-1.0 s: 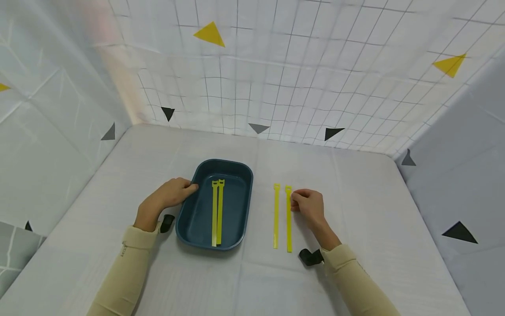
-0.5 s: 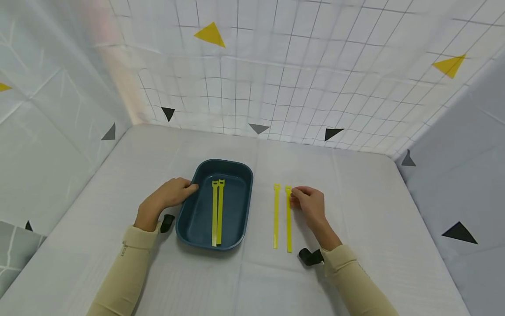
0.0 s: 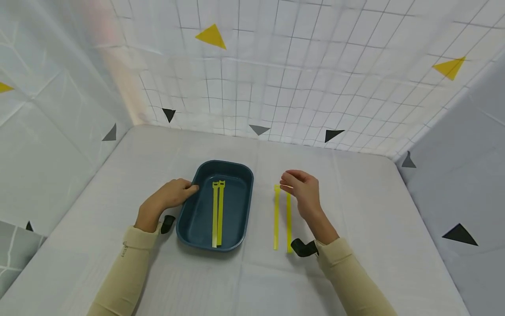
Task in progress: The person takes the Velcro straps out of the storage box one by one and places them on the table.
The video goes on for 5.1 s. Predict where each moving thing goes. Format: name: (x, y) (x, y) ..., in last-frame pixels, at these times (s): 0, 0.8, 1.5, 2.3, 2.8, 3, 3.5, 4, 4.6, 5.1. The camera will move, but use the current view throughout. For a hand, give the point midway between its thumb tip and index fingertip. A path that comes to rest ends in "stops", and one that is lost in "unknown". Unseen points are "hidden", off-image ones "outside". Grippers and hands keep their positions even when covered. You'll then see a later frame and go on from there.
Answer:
right hand: (289, 173) (257, 165) (231, 165) (214, 170) (212, 171) (211, 172) (212, 176) (213, 180) (217, 182) (221, 191)

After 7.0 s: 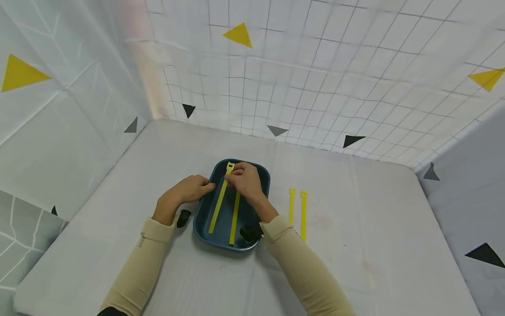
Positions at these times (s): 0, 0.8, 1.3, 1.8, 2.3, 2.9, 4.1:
yellow Velcro strap: (221, 197) (233, 189) (241, 187) (250, 189) (256, 188) (269, 190) (293, 198)
right hand: (233, 172) (245, 167) (253, 164) (259, 164) (264, 163) (276, 164) (300, 172)

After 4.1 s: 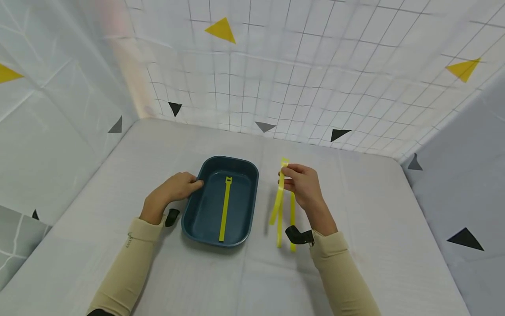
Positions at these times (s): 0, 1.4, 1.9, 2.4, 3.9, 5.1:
yellow Velcro strap: (280, 192) (302, 202) (309, 208) (312, 215) (307, 218) (307, 220)
right hand: (287, 167) (305, 178) (312, 183) (315, 190) (313, 196) (317, 194)

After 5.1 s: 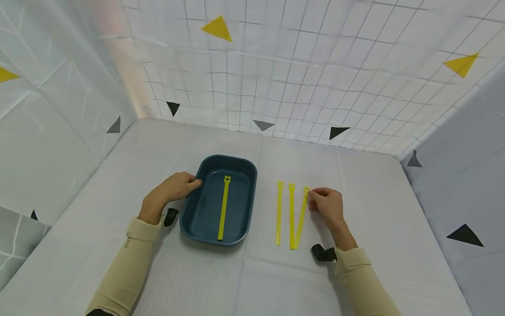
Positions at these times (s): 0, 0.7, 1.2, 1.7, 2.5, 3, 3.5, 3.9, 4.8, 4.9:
right hand: (315, 192) (310, 176) (287, 170) (276, 169) (262, 168) (254, 163) (241, 161) (238, 161) (226, 166) (226, 167)

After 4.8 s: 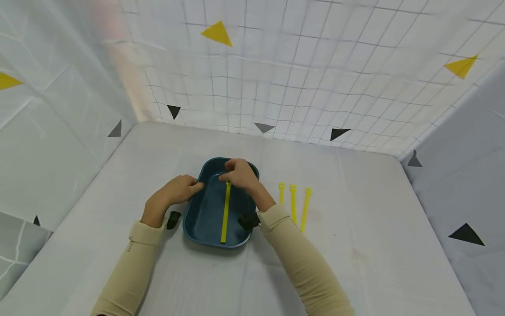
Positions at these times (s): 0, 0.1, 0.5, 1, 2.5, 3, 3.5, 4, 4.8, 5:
yellow Velcro strap: (226, 211) (226, 211) (226, 211) (223, 213) (220, 211) (222, 206) (222, 204) (222, 200) (232, 196) (235, 194)
right hand: (228, 170) (227, 171) (228, 175) (225, 182) (227, 180) (226, 175) (227, 172) (229, 166) (241, 161) (245, 160)

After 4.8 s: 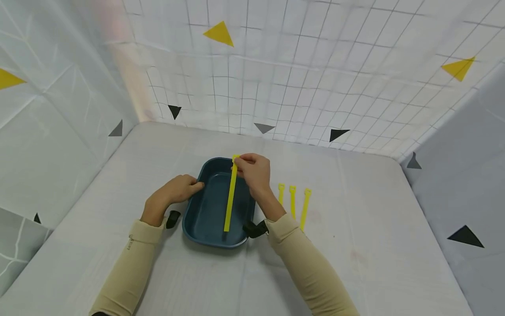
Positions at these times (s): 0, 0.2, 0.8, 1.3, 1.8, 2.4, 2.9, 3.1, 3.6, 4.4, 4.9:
yellow Velcro strap: (231, 194) (234, 192) (242, 191) (252, 194) (261, 198) (264, 201) (270, 203) (273, 205) (280, 206) (292, 210) (298, 212)
right hand: (241, 158) (244, 157) (251, 157) (259, 158) (268, 162) (273, 166) (279, 169) (282, 169) (288, 170) (300, 174) (307, 177)

